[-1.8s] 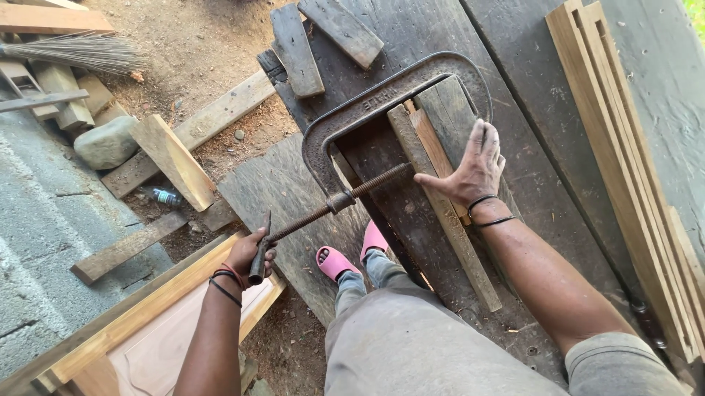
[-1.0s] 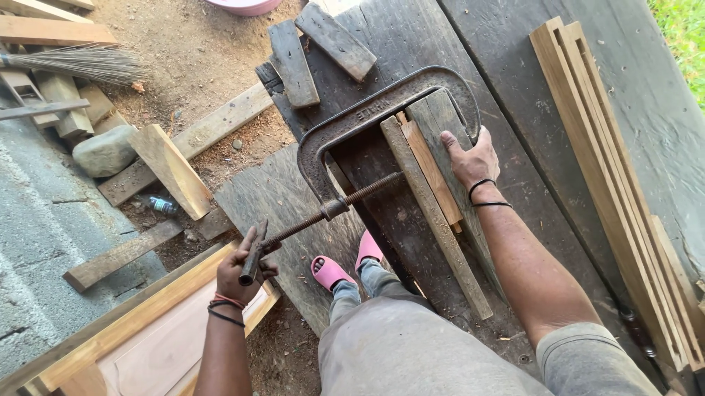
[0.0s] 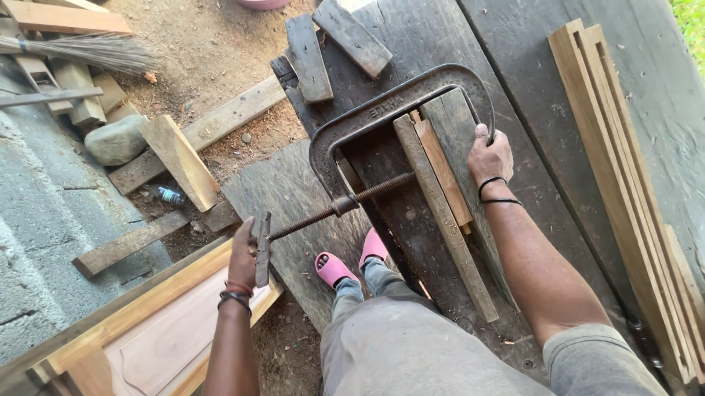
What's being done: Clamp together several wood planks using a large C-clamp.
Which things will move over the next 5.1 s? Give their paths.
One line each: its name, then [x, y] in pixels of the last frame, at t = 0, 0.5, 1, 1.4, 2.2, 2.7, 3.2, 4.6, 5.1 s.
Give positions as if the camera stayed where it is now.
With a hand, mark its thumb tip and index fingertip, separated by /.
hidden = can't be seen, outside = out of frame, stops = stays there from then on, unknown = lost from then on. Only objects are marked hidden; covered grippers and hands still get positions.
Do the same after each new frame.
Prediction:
left hand: [273, 240]/[255, 221] [259, 212]/[266, 224] [249, 203]/[267, 223] [247, 201]/[263, 221] [269, 216]/[277, 232] [270, 220]/[277, 234] [265, 221]/[271, 233] [278, 248]/[248, 224] [267, 224]/[265, 229]
right hand: [480, 124]/[487, 135] [482, 125]/[487, 136] [485, 123]/[492, 135] [486, 120]/[497, 133] [483, 119]/[497, 128] [481, 117]/[514, 94] [455, 139]/[512, 108] [433, 148]/[484, 93] [435, 145]/[489, 94]

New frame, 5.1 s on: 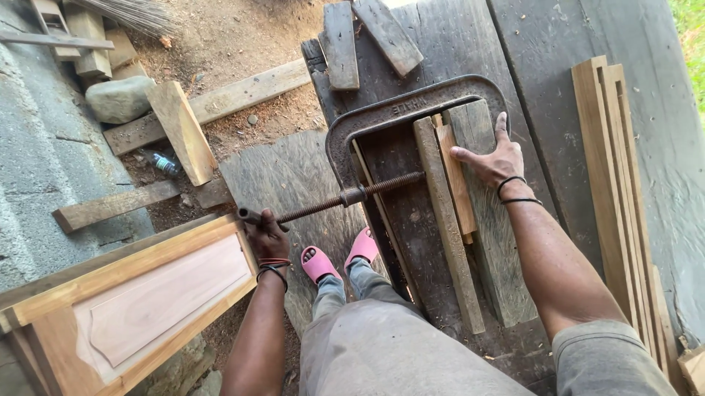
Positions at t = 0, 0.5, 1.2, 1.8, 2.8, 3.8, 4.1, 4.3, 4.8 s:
left hand: [269, 210]/[265, 215] [261, 203]/[266, 216] [254, 193]/[261, 207] [256, 190]/[264, 208] [256, 185]/[268, 209] [274, 212]/[280, 220] [273, 203]/[274, 218] [277, 194]/[275, 215] [287, 225]/[261, 206]
right hand: [452, 155]/[509, 114] [455, 156]/[511, 117] [501, 127]/[513, 131] [499, 126]/[504, 132] [471, 139]/[528, 115] [457, 148]/[530, 111] [458, 149]/[529, 115] stops

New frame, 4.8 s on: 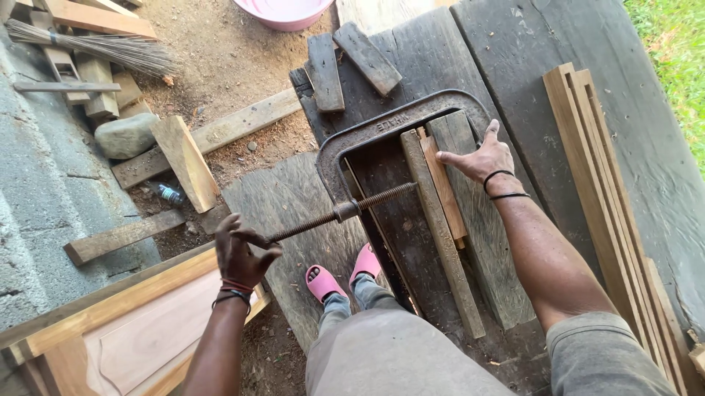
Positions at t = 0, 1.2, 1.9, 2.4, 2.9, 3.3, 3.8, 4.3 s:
left hand: [279, 249]/[253, 233] [238, 222]/[260, 223] [255, 219]/[273, 238] [260, 214]/[264, 231] [263, 216]/[262, 230] [262, 219]/[262, 232] [266, 230]/[267, 239] [264, 262]/[260, 234]
right hand: [438, 159]/[503, 120] [439, 161]/[501, 122] [439, 163]/[499, 125] [470, 152]/[492, 127] [471, 156]/[488, 127] [470, 153]/[479, 131] [468, 130]/[487, 118] [469, 132]/[482, 126]

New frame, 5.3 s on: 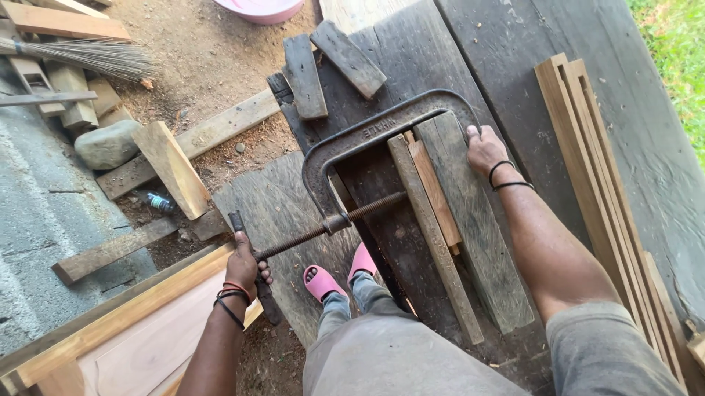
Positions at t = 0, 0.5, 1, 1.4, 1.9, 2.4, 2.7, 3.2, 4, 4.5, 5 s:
left hand: [237, 230]/[256, 249] [238, 226]/[252, 248] [254, 238]/[258, 248] [236, 247]/[251, 239] [261, 255]/[256, 242] [249, 252]/[262, 260] [245, 250]/[262, 261] [254, 261]/[249, 253] [257, 258]/[252, 236] [244, 237]/[264, 242] [251, 240]/[256, 223]

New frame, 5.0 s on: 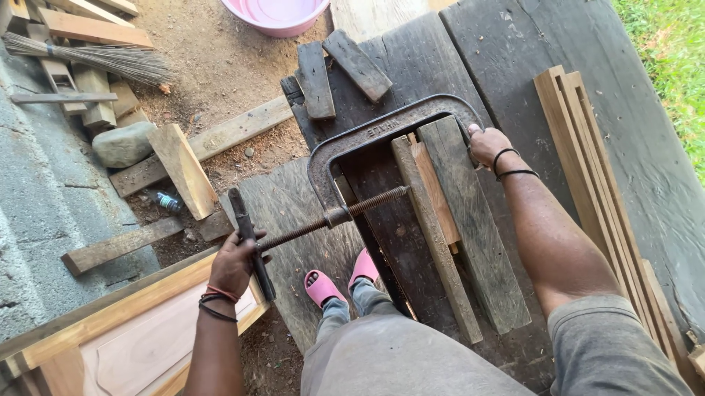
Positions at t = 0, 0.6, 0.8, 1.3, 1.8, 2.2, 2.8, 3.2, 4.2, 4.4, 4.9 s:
left hand: [251, 240]/[256, 224] [257, 236]/[264, 245] [256, 243]/[256, 228] [261, 228]/[264, 246] [251, 226]/[255, 231] [229, 233]/[258, 235] [267, 228]/[267, 241] [259, 231]/[260, 244] [257, 236]/[273, 254] [251, 238]/[274, 253] [254, 237]/[270, 248]

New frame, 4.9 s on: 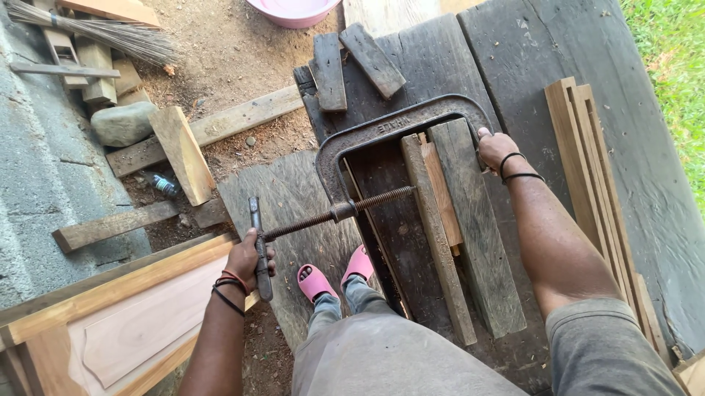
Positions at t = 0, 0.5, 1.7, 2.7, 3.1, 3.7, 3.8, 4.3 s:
left hand: [251, 228]/[266, 241] [251, 230]/[269, 239] [252, 228]/[263, 221] [254, 226]/[265, 222] [261, 240]/[250, 199] [224, 212]/[244, 217] [231, 214]/[243, 222] [233, 195]/[244, 211]

